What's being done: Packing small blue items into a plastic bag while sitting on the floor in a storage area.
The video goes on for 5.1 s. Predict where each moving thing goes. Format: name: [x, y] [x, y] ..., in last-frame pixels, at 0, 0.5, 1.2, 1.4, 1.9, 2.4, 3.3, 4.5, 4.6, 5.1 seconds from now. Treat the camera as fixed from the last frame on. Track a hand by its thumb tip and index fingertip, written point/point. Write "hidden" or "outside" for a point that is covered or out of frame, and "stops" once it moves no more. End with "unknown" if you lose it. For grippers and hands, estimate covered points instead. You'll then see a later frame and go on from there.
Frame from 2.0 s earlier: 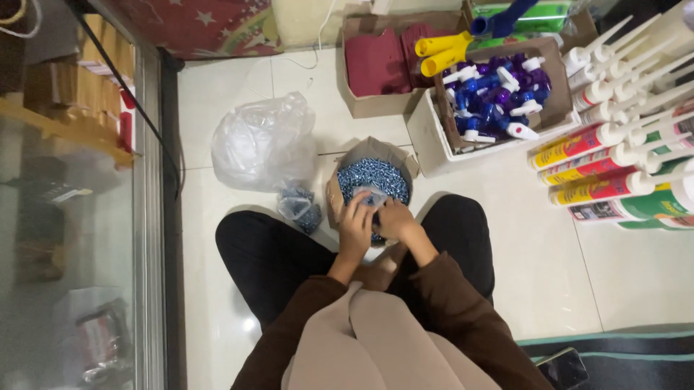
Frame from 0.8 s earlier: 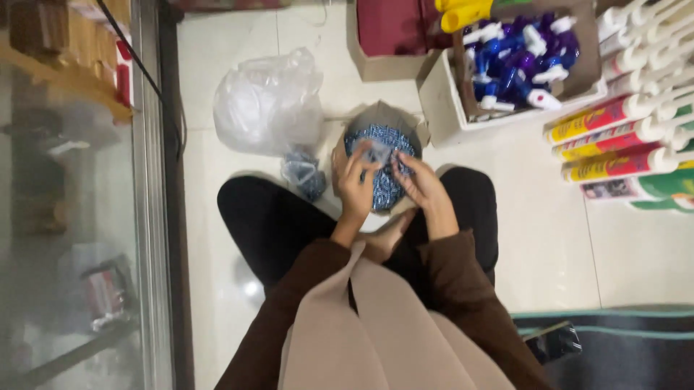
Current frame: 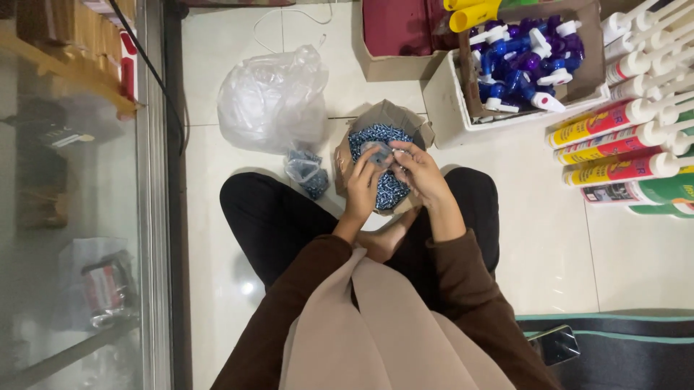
handful of small blue screws: [399, 157] [401, 157] [403, 158] [396, 163] [413, 157] [393, 161] [402, 165] [395, 156] [397, 157] [405, 162]
right hand: [396, 153]/[391, 143] [378, 156]/[377, 139] [402, 145]/[392, 137] [391, 146]/[379, 139] [417, 145]/[406, 138] [389, 139]/[378, 146] [400, 157]/[390, 139] [397, 143]/[387, 144] [385, 147]/[380, 140] [406, 159]/[399, 145]

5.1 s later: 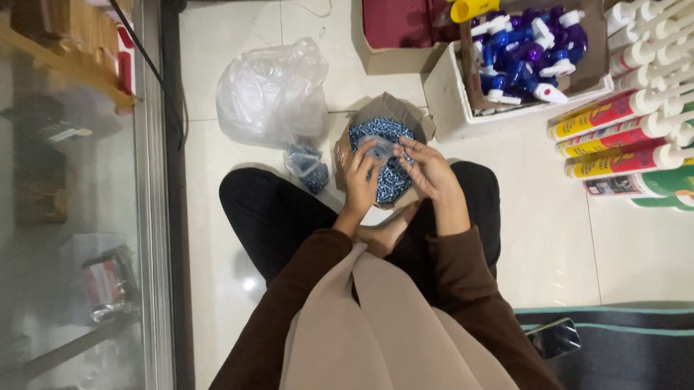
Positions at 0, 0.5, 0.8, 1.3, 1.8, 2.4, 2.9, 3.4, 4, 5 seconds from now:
handful of small blue screws: [406, 156] [391, 148] [395, 145] [401, 141] hidden hidden hidden hidden hidden hidden
right hand: [407, 152]/[399, 139] [395, 150]/[382, 131] [391, 149]/[379, 132] [408, 142]/[392, 126] [381, 152]/[383, 134] [395, 146]/[396, 131] [409, 147]/[401, 138] [386, 146]/[386, 134] [388, 192]/[387, 184] [405, 161]/[400, 155]

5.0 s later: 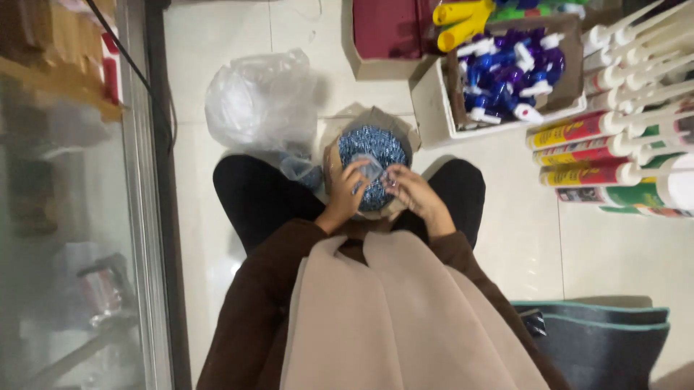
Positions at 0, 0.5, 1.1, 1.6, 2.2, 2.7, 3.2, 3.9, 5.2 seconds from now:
handful of small blue screws: [391, 182] [393, 167] [394, 169] [383, 169] [385, 168] [387, 167] [385, 167] [389, 165] hidden
right hand: [390, 174]/[386, 167] [386, 165]/[382, 161] [395, 164]/[389, 160] [373, 169]/[373, 163] [376, 167]/[373, 157] [390, 165]/[386, 155] [381, 162]/[379, 154] [384, 165]/[381, 147] [365, 209]/[368, 194]

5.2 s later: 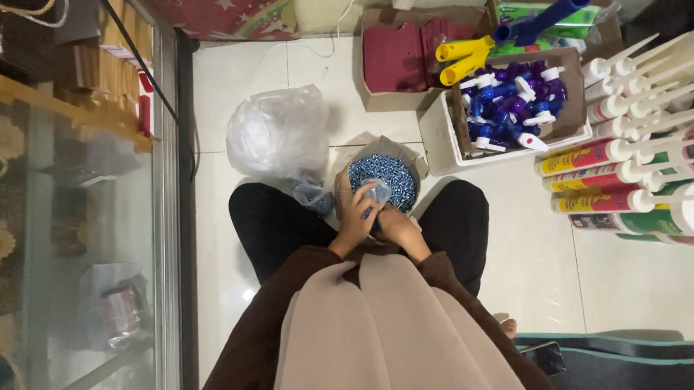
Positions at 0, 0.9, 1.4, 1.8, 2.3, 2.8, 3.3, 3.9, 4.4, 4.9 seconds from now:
small clear plastic bag: [376, 193] [377, 193] [378, 193] [377, 193] [375, 193] [375, 194] [374, 195] [376, 193] [371, 172] [378, 182]
handful of small blue screws: hidden [406, 200] [394, 188] [396, 190] [396, 189] [406, 189] [389, 188] hidden hidden hidden
left hand: [380, 202]/[376, 208] [377, 202]/[377, 208] [380, 203]/[376, 209] [378, 203]/[377, 209] [379, 203]/[376, 208] [378, 203]/[377, 209] [379, 204]/[378, 208] [382, 203]/[380, 207] [374, 183]/[368, 189] [386, 192]/[380, 198]
right hand: [376, 233]/[379, 218] [413, 191]/[402, 191] [391, 185]/[386, 180] [396, 187]/[389, 179] [384, 189]/[384, 181] [405, 190]/[405, 172] [386, 188]/[385, 175] [387, 185]/[386, 169] [370, 231]/[372, 201] [372, 228]/[375, 215]

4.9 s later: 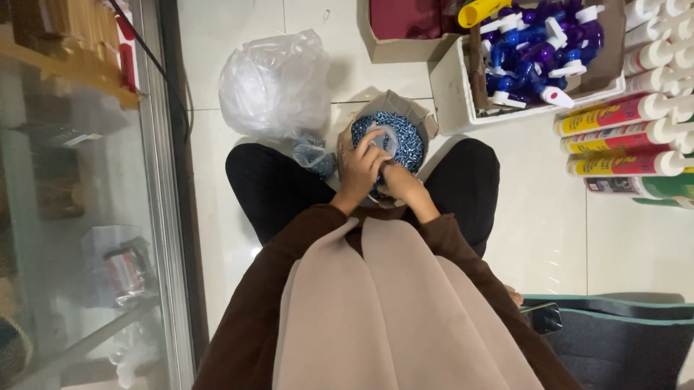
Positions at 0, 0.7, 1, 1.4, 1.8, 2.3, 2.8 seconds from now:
handful of small blue screws: hidden [392, 172] [398, 168] [406, 161] [396, 135] [405, 150] [394, 138]
left hand: [392, 151]/[385, 157] [377, 139]/[361, 111] [378, 143]/[358, 124] [379, 145]/[355, 133] [378, 140]/[374, 143] [374, 144]/[370, 145] [376, 148]/[368, 143]
right hand: [376, 189]/[379, 176] [395, 166]/[390, 157] [401, 155]/[390, 153] [404, 152]/[392, 152] [393, 128]/[382, 126] [409, 138]/[396, 133] [382, 141]/[376, 121]

